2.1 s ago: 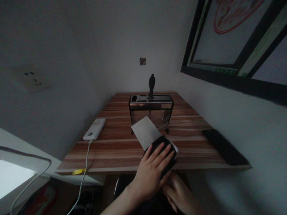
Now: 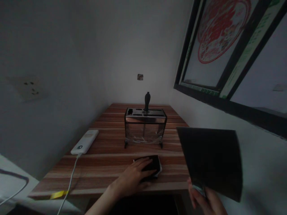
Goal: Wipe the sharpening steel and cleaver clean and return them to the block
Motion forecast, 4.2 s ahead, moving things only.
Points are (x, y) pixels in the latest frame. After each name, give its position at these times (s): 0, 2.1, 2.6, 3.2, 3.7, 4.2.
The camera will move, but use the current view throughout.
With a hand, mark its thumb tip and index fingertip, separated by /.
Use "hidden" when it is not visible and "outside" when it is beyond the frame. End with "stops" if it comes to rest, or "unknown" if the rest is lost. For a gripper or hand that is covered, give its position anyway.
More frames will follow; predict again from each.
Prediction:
steel cleaver with patterned handle: (210, 164) hidden (155, 92) (157, 104) (152, 126) (151, 128)
left hand: (149, 186)/(158, 171) (130, 131)/(127, 123) (129, 130)/(126, 123) (126, 129)/(125, 123) stops

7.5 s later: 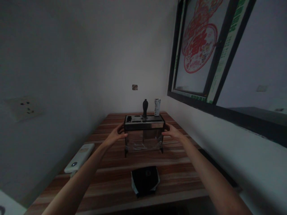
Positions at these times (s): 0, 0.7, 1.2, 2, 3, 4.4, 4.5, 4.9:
steel cleaver with patterned handle: (152, 133) (171, 132) (176, 132) stops
black and grey folded cloth: (145, 180) (145, 180) (145, 180) (145, 180) (145, 180) (180, 169) (180, 169) (177, 168)
clear knife block with metal top: (144, 133) (165, 132) (170, 133) stops
left hand: (128, 134)/(129, 124) (150, 133)/(148, 121) (155, 133)/(153, 122) (156, 134)/(153, 122) (140, 147)/(141, 145) (167, 163)/(168, 160) stops
right hand: (162, 134)/(158, 124) (182, 133)/(178, 125) (187, 133)/(183, 126) (187, 134)/(183, 127) (191, 145)/(190, 143) (186, 161)/(185, 156) (186, 161)/(185, 157) (183, 162)/(183, 157)

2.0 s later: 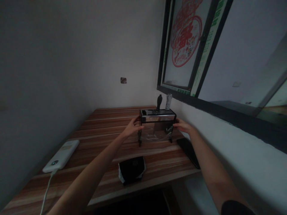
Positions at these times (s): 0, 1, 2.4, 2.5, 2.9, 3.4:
black and grey folded cloth: (132, 170) (132, 170) (164, 157) (164, 157) (162, 157) (155, 157)
left hand: (144, 127)/(141, 116) (127, 140)/(129, 138) (154, 153)/(154, 151) (154, 152)/(154, 150) (152, 153)/(153, 151) (139, 146)/(139, 149)
right hand: (173, 126)/(169, 119) (175, 135)/(174, 133) (171, 149)/(170, 145) (170, 149)/(170, 146) (168, 151)/(168, 146) (155, 145)/(153, 145)

